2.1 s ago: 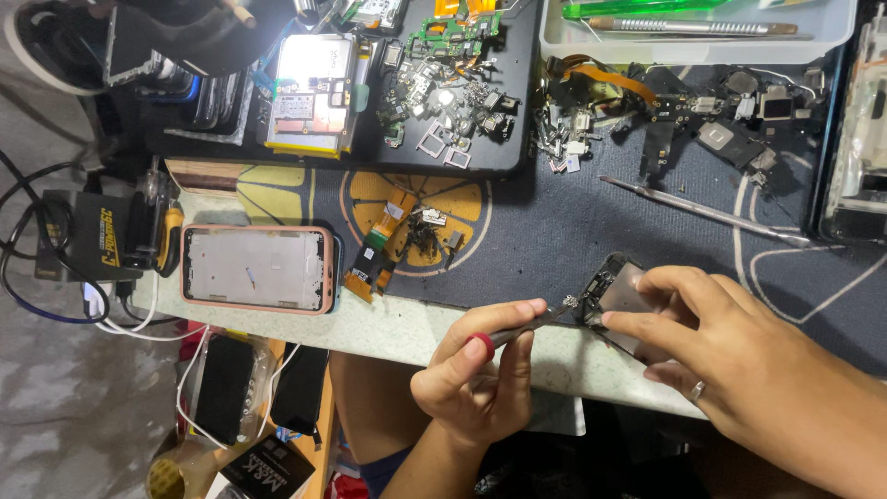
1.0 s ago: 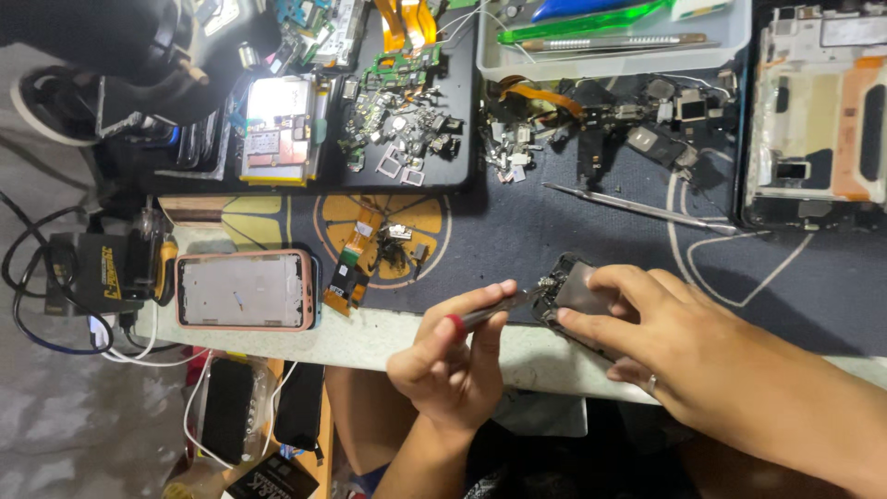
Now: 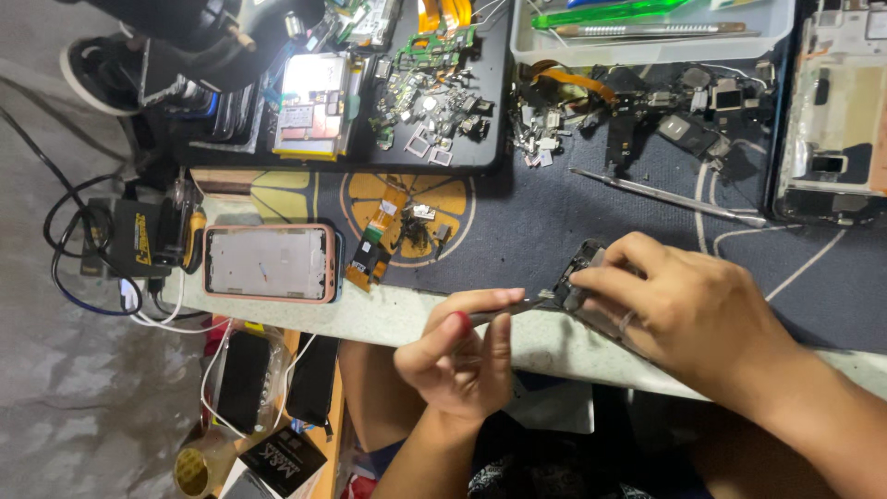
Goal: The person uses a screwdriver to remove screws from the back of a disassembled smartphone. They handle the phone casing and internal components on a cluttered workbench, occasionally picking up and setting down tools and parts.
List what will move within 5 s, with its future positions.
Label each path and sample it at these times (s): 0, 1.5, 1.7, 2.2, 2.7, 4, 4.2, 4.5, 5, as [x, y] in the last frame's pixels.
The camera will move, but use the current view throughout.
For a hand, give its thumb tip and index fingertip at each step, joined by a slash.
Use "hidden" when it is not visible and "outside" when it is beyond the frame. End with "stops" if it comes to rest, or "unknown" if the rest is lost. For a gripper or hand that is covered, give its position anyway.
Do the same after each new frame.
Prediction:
precision screwdriver with red cap: [496, 312] [493, 287] [476, 307] [494, 299] [496, 297] [500, 292] stops
black phone screen assembly with metal backplate: [610, 299] [621, 315] [620, 317] [614, 329] [615, 327] [614, 320] [611, 318] [615, 323] [616, 325]
left hand: [505, 319]/[450, 317] [494, 300]/[437, 295] [480, 312]/[420, 314] [505, 305]/[449, 310] [507, 304]/[449, 305] [505, 303]/[448, 300] [507, 303]/[449, 300] [510, 301]/[452, 298] [514, 303]/[458, 303]
right hand: [587, 312]/[582, 280] [599, 297]/[559, 271] [600, 297]/[565, 267] [607, 291]/[582, 265] [589, 270]/[573, 236] [603, 323]/[599, 297] [595, 318]/[579, 281] [609, 320]/[573, 269] [603, 320]/[593, 284]

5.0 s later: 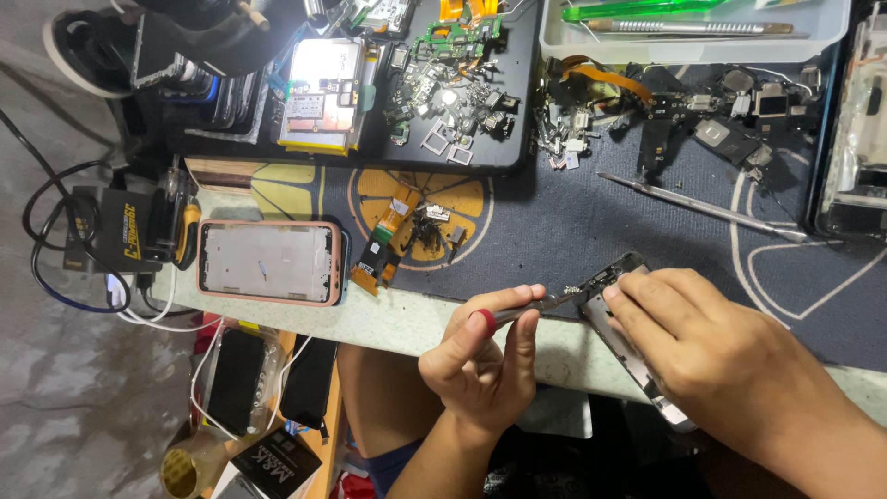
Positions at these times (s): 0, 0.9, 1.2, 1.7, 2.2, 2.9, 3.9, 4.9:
precision screwdriver with red cap: [527, 308] [523, 309] [525, 308] [526, 306] [526, 305] [525, 307] [499, 299] [519, 349]
black phone screen assembly with metal backplate: [640, 341] [660, 350] [662, 350] [662, 346] [662, 346] [658, 350] [667, 357] [651, 369]
left hand: [534, 314]/[479, 315] [532, 314]/[474, 313] [531, 315]/[474, 312] [531, 314]/[475, 311] [531, 314]/[474, 311] [529, 315]/[472, 312] [500, 306]/[441, 298] [522, 338]/[462, 339]
right hand: [626, 335]/[616, 297] [626, 285]/[629, 266] [631, 284]/[632, 266] [642, 298]/[628, 263] [652, 311]/[632, 263] [639, 295]/[632, 270] [651, 298]/[639, 268] [487, 234]/[458, 213]

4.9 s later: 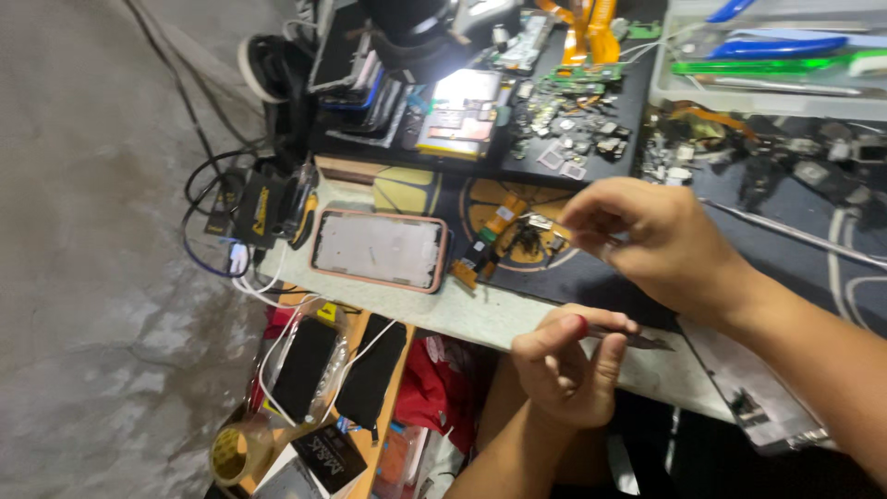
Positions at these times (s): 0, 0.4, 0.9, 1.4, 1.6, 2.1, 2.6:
precision screwdriver with red cap: [621, 335] [608, 324] [617, 325] [604, 314] [638, 321] [647, 321] [651, 322]
black phone screen assembly with metal backplate: [751, 381] [751, 381] [754, 367] [750, 371] [750, 370] [757, 370] [768, 371]
left hand: [620, 332]/[573, 315] [610, 325]/[562, 305] [611, 331]/[564, 304] [613, 326]/[561, 310] [640, 333]/[595, 318] [651, 333]/[613, 321] [650, 336]/[619, 322]
right hand: [593, 241]/[571, 219] [709, 277]/[707, 245] [718, 319]/[717, 299] [730, 310]/[726, 297] [731, 308]/[723, 299] [733, 306]/[726, 298] [737, 306]/[730, 297]

